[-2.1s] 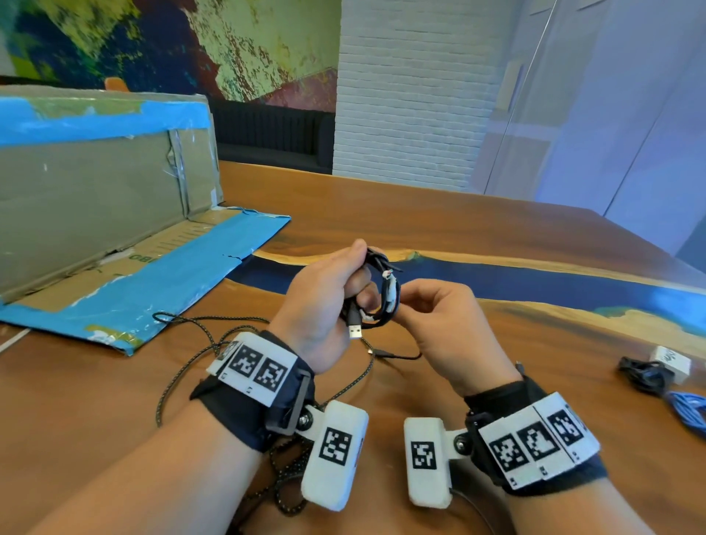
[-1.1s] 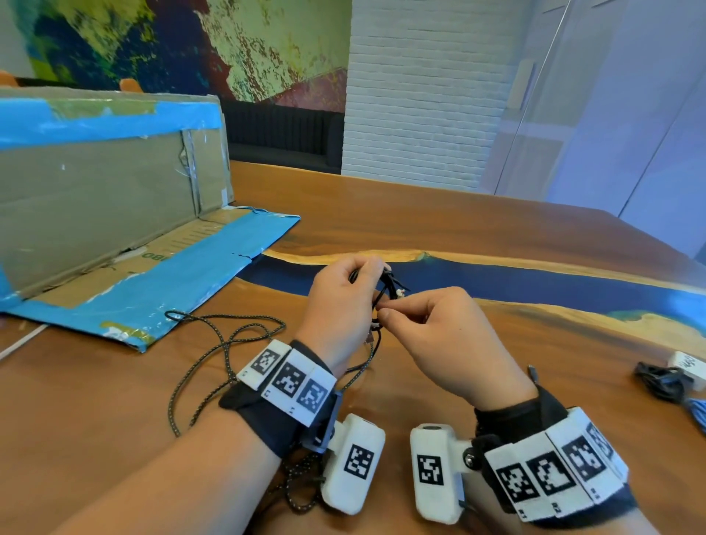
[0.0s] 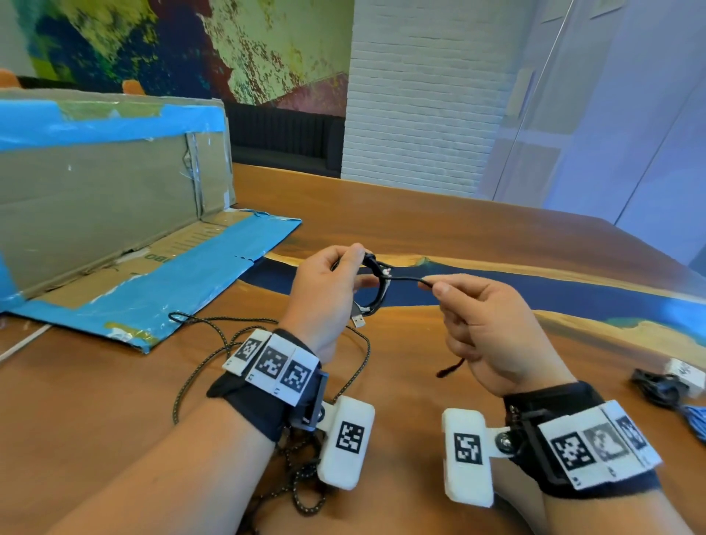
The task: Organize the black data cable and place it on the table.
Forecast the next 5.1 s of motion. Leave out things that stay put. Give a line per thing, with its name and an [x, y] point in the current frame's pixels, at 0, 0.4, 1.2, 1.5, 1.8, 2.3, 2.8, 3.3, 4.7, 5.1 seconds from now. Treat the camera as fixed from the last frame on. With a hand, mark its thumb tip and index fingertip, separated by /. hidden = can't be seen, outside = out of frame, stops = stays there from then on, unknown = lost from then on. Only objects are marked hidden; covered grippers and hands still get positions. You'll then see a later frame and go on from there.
black USB data cable: [375, 285] [392, 297] [394, 294] [407, 299] [391, 284] [388, 301] [375, 271] [385, 263] [404, 286] [404, 287]
left hand: [356, 245]/[372, 265] [378, 249]/[390, 262] [381, 250]/[396, 269] [396, 260]/[408, 283] [375, 249]/[391, 263] [388, 267]/[387, 282] [344, 244]/[365, 255] [364, 255]/[395, 249] [398, 291]/[372, 292] [385, 303]/[375, 288]
right hand: [442, 287]/[422, 287] [397, 310]/[387, 315] [395, 306]/[373, 307] [388, 317]/[409, 328] [394, 311]/[385, 293] [427, 295]/[415, 276] [403, 305]/[396, 303] [404, 290]/[397, 277] [403, 316]/[406, 298] [405, 305]/[406, 291]

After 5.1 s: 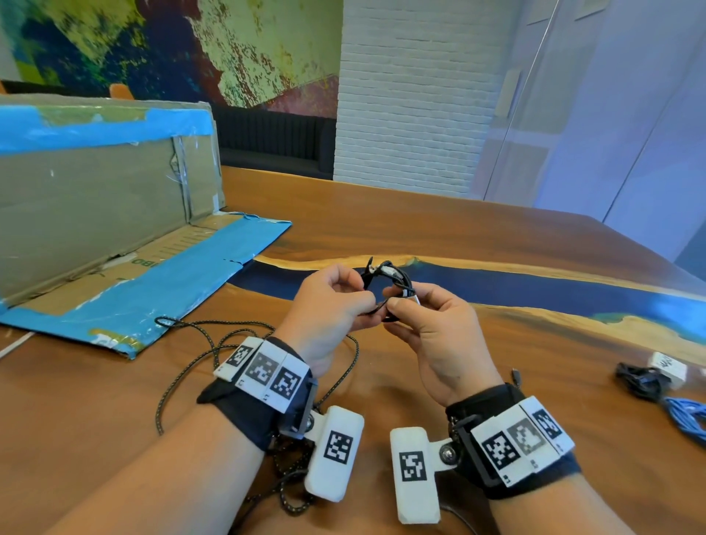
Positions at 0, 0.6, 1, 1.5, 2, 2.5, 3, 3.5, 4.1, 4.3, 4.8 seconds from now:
black USB data cable: [389, 287] [386, 280] [389, 273] [402, 268] [399, 276] [392, 282] [380, 289] [378, 295] [378, 301] [381, 301] [387, 309]
left hand: [371, 303]/[361, 289] [354, 276]/[347, 264] [361, 282]/[354, 268] [369, 283]/[354, 268] [381, 282]/[386, 268] [378, 284]/[368, 256] [375, 283]/[368, 256] [369, 276]/[370, 258] [370, 283]/[372, 270] [367, 285]/[372, 271] [374, 288]/[375, 280]
right hand: [390, 305]/[391, 291] [396, 300]/[396, 276] [403, 291]/[401, 273] [423, 280]/[418, 276] [414, 284]/[412, 288] [402, 291]/[406, 259] [394, 287]/[401, 276] [390, 291]/[393, 265] [387, 299]/[387, 270] [389, 298]/[391, 272] [395, 301]/[394, 276]

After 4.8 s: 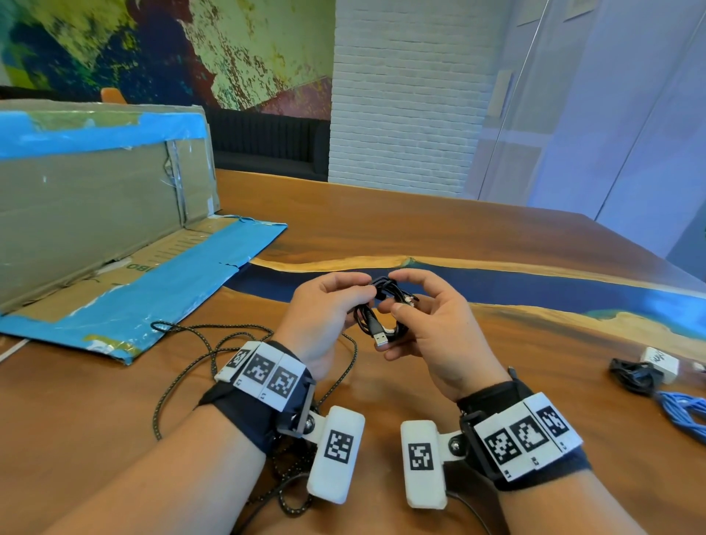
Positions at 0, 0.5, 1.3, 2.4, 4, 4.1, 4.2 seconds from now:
black USB data cable: [384, 310] [386, 309] [398, 321] [376, 309] [374, 308] stops
left hand: [371, 289]/[371, 281] [370, 296]/[374, 282] [396, 312]/[396, 295] [371, 289]/[353, 290] [374, 292]/[372, 279] stops
right hand: [392, 302]/[390, 277] [395, 300]/[389, 273] [407, 288]/[396, 277] [398, 297]/[385, 287] [390, 306]/[391, 287] stops

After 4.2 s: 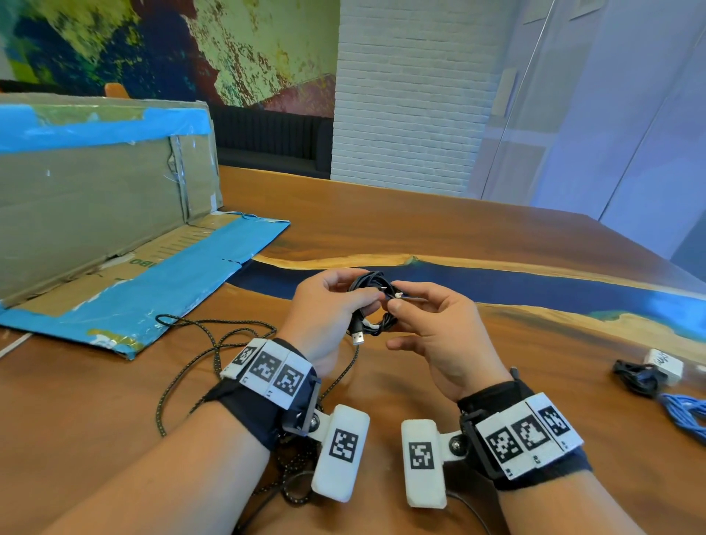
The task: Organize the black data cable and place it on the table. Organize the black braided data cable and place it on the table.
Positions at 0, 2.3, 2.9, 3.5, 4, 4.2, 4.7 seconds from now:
black braided data cable: [218, 347] [218, 347] [218, 347] [378, 305] [407, 331] [393, 326] [382, 337]
left hand: [377, 291]/[372, 275] [344, 268]/[353, 273] [288, 210]/[306, 219] [330, 256]/[338, 257] [368, 261]/[378, 282] [315, 240]/[338, 248] [313, 233]/[338, 233]
right hand: [393, 305]/[393, 286] [576, 467]/[562, 439] [328, 429]/[296, 370] [421, 271]/[429, 274] [468, 286]/[473, 275] [456, 294]/[461, 284] [408, 324]/[395, 319]

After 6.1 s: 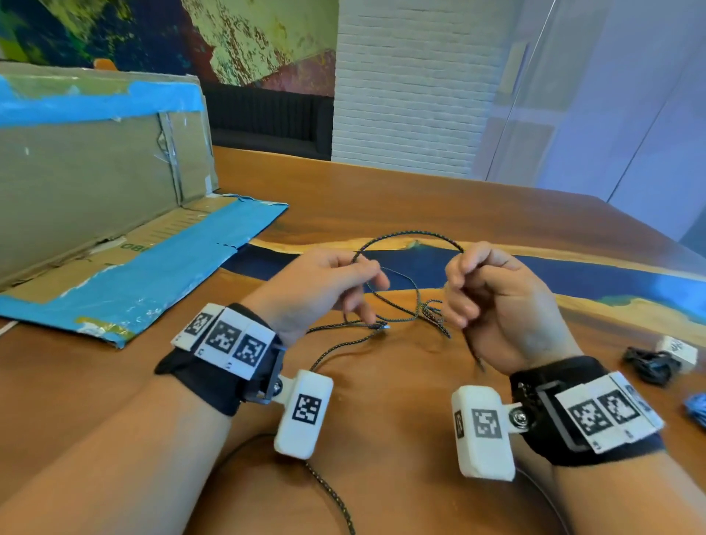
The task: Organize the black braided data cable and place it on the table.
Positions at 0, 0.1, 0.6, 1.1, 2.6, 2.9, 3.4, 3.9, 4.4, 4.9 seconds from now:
black braided data cable: [399, 303] [393, 306] [394, 300] [393, 299] [398, 308] [392, 310] [387, 317] [389, 330] [395, 346] [388, 337]
left hand: [372, 262]/[382, 282] [354, 244]/[353, 274] [235, 187]/[238, 206] [361, 268]/[378, 254] [381, 287]/[405, 290] [375, 268]/[392, 277] [365, 250]/[372, 292] [302, 208]/[317, 222] [392, 295]/[391, 326] [311, 246]/[334, 216]
right hand: [462, 291]/[471, 278] [487, 285]/[489, 269] [523, 272]/[518, 271] [490, 248]/[476, 261] [425, 295]/[429, 277] [420, 304]/[417, 296] [438, 305]/[444, 296] [434, 295]/[426, 293] [423, 306]/[405, 292] [432, 301]/[420, 293]

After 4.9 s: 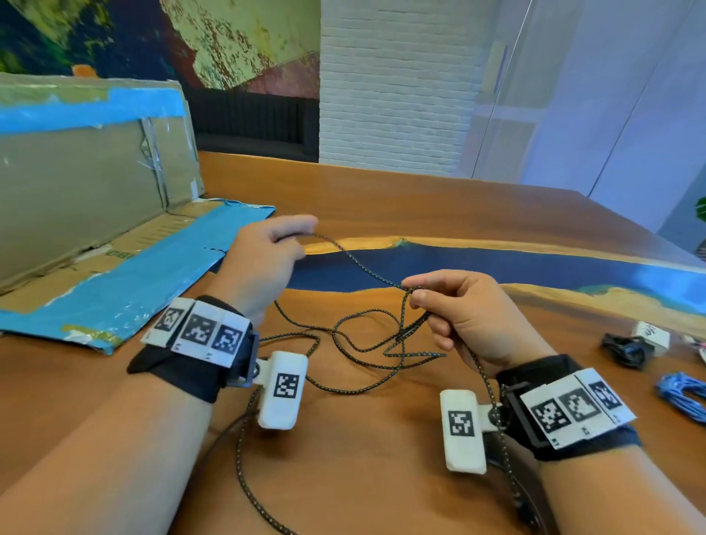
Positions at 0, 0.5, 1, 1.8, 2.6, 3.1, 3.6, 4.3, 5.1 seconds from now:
black braided data cable: [375, 333] [382, 340] [378, 334] [374, 322] [384, 328] [379, 327] [389, 329] [349, 337] [350, 336]
left hand: [297, 247]/[318, 217] [387, 294]/[390, 303] [304, 226]/[318, 237] [330, 230]/[347, 251] [327, 234]/[355, 221] [348, 248]/[347, 247] [362, 277]/[381, 294] [323, 227]/[349, 220] [315, 226]/[330, 207]
right hand: [415, 296]/[403, 288] [410, 296]/[400, 291] [418, 292]/[406, 278] [423, 284]/[409, 283] [452, 271]/[448, 226] [391, 294]/[387, 299] [406, 273]/[400, 261] [354, 329]/[341, 338] [362, 333]/[347, 343]

